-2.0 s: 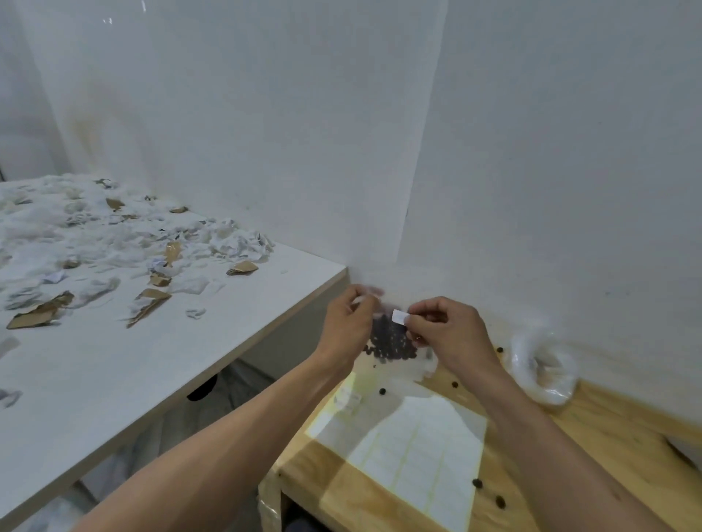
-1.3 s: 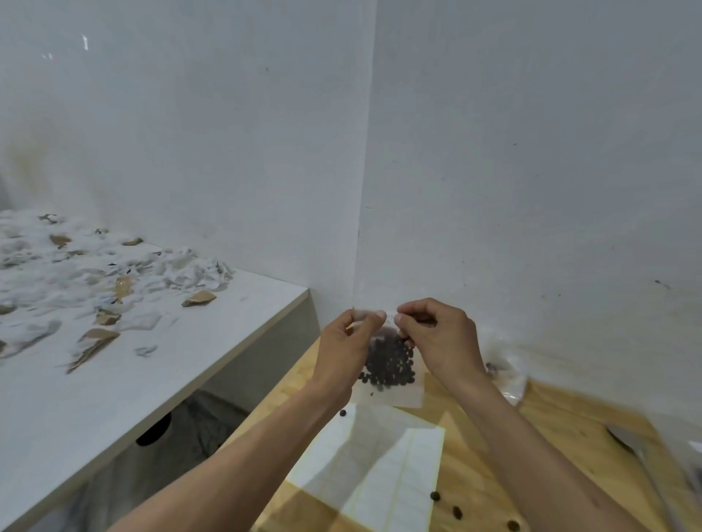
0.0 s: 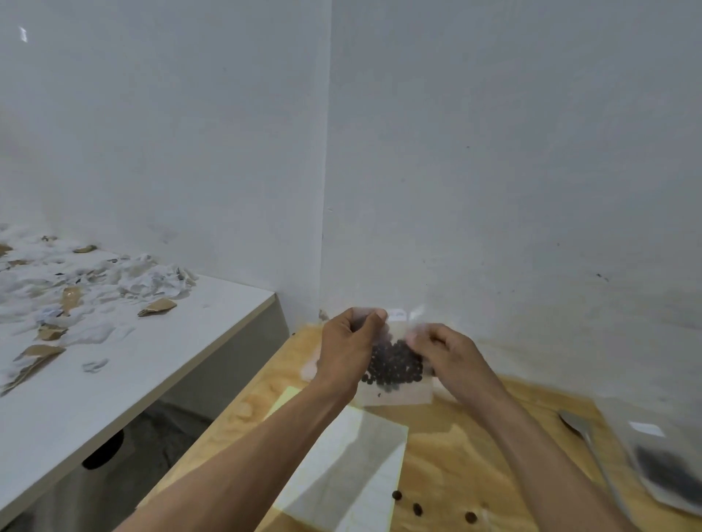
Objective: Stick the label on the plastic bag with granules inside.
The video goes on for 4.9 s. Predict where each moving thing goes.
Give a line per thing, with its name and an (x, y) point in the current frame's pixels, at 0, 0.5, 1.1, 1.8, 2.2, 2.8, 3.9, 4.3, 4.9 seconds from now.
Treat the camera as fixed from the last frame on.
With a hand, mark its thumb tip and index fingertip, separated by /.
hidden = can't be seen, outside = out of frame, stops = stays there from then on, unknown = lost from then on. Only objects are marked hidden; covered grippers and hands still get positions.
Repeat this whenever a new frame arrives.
clear pouch of black granules: (395, 360) (622, 388) (684, 455) (663, 460) stops
clear pouch of black granules: hidden (344, 358) (344, 358) (344, 358) (359, 359) (347, 339) (251, 347) (252, 354) (351, 363)
small white label: (397, 316) (609, 353) (665, 426) (651, 424) (643, 423) stops
small white label: (277, 429) (277, 429) (277, 429) (277, 429) (277, 429) (277, 429) (280, 424) (275, 413) (355, 323)
left hand: (383, 311)/(383, 323) (599, 403)/(556, 362) (660, 454)/(637, 442) (564, 369)/(549, 351) (355, 336)/(346, 328) (323, 355)/(315, 344) (233, 318)/(235, 321) (235, 322)/(237, 326) (332, 318)/(341, 323)
right hand: (408, 334)/(404, 342) (628, 380)/(634, 381) (693, 446)/outside (602, 363)/(610, 360) (404, 332)/(397, 335) (365, 351)/(364, 344) (282, 421)/(301, 426) (282, 403)/(297, 415) (362, 321)/(362, 321)

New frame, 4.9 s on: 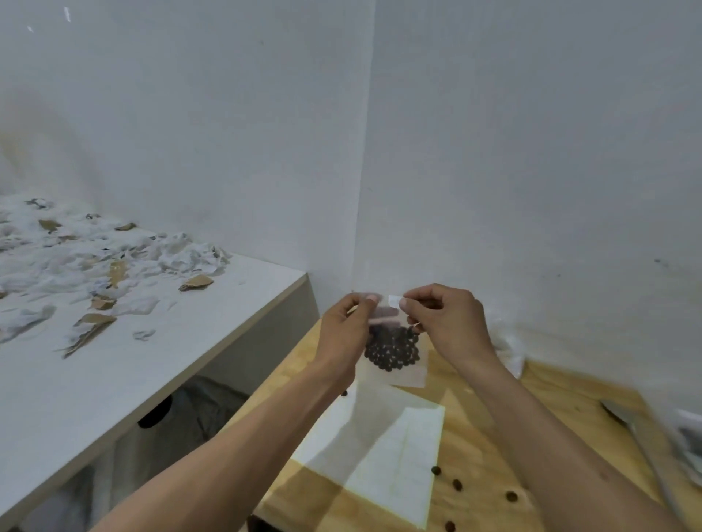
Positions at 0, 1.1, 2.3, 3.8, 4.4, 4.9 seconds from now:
clear pouch of black granules: (393, 340) (498, 352) outside (694, 436) stops
clear pouch of black granules: (376, 339) (376, 339) (376, 339) (376, 340) (365, 321) (311, 310)
small white label: (395, 302) (506, 312) outside hidden hidden hidden
left hand: (372, 296)/(380, 302) (493, 310)/(488, 326) outside/(700, 428) (359, 332)/(350, 336) (354, 299)/(349, 307) (298, 293)/(299, 293)
right hand: (403, 300)/(403, 300) (512, 306)/(506, 321) outside (407, 345)/(408, 358) (382, 345)/(396, 320) (338, 374)/(351, 382)

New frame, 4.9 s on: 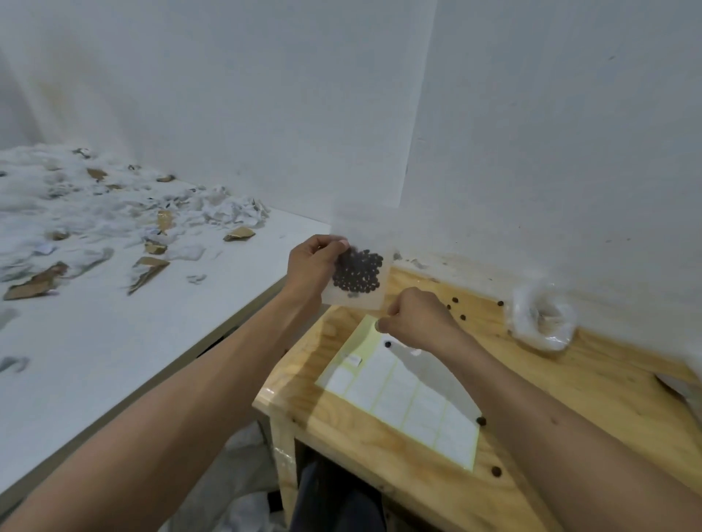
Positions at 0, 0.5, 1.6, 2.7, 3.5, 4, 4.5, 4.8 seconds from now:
clear pouch of black granules: (359, 263) (339, 280) (434, 300) (473, 316) outside outside outside outside
small white label: (353, 360) (355, 362) (441, 264) (481, 276) outside outside outside outside
left hand: (347, 245)/(348, 245) (325, 258)/(326, 256) (435, 253)/(433, 264) (475, 277)/(474, 273) outside/(653, 317) outside outside outside
right hand: (384, 326)/(400, 335) (362, 358)/(372, 368) (453, 262)/(450, 259) (491, 271)/(496, 277) outside outside outside outside

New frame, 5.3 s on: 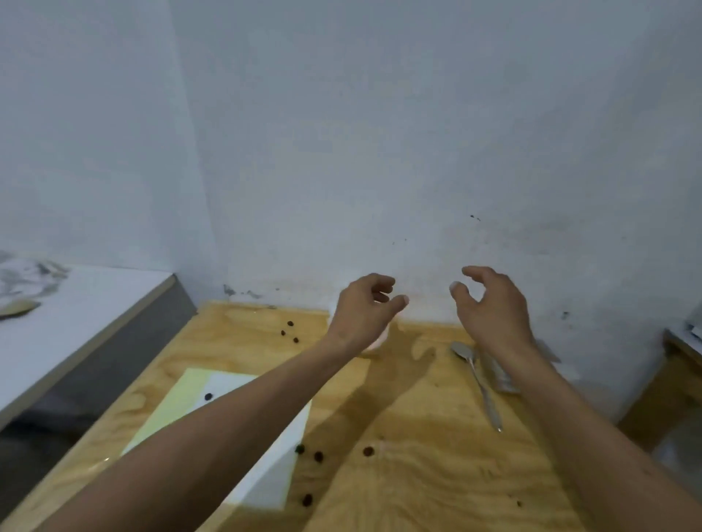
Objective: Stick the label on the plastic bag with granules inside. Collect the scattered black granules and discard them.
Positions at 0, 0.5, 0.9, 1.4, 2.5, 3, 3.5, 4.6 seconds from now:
loose black granules: (291, 332) (291, 332) (281, 333) (316, 301) (326, 321) (298, 339) (366, 314) (288, 331)
left hand: (406, 297)/(394, 283) (237, 345)/(221, 329) (239, 347)/(225, 324) stops
right hand: (456, 283)/(464, 268) (289, 311)/(284, 303) (291, 324)/(283, 324) (315, 297)/(303, 299) (321, 309)/(314, 313) (282, 338)/(289, 343) (347, 306)/(359, 320) (270, 332)/(279, 335)

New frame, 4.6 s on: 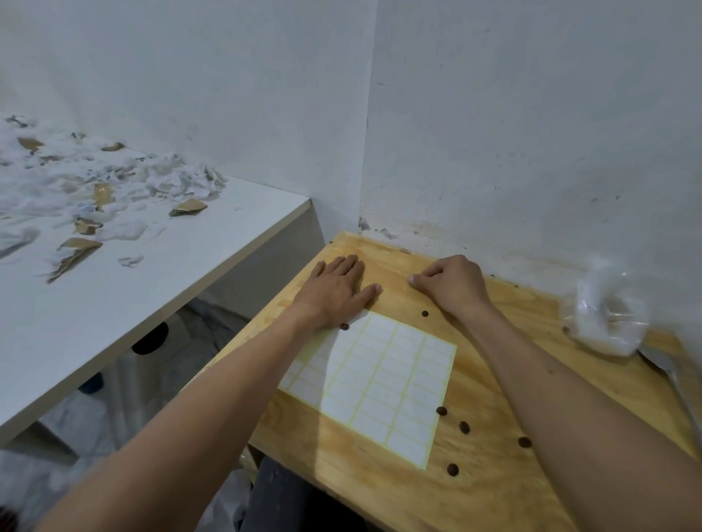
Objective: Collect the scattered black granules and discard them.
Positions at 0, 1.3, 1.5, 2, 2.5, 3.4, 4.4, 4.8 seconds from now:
loose black granules: (430, 281) (431, 311) (394, 313) (382, 320) (548, 367) (517, 400) (484, 413) (510, 419)
left hand: (376, 285)/(360, 259) (369, 283)/(352, 286) (363, 283)/(353, 261) (361, 284)/(353, 265) (459, 316)/(442, 280) (460, 322)/(443, 289) stops
right hand: (409, 277)/(416, 282) (409, 295)/(411, 299) (359, 308)/(377, 325) (353, 309)/(369, 322) (504, 348)/(513, 370) (468, 385)/(473, 400) (433, 418)/(439, 412) (485, 381)/(477, 396)

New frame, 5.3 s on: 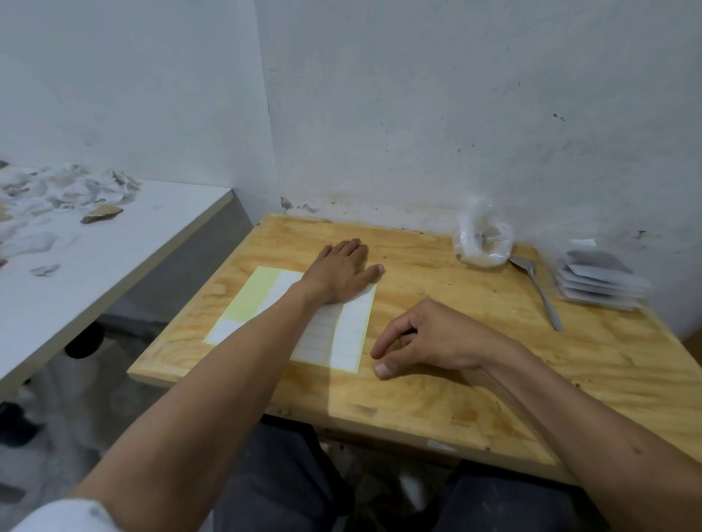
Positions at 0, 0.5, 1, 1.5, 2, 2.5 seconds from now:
crumpled clear plastic bag: (483, 235) (483, 235) (482, 222) (529, 202) outside outside
loose black granules: (408, 338) (463, 305) (543, 318) (580, 297) outside outside
left hand: (378, 266)/(361, 245) (404, 264)/(388, 218) (469, 249)/(462, 224) (524, 224)/(511, 200) outside outside
right hand: (372, 371)/(372, 356) (455, 292)/(449, 296) (522, 313)/(530, 316) (550, 304)/(553, 304) outside outside

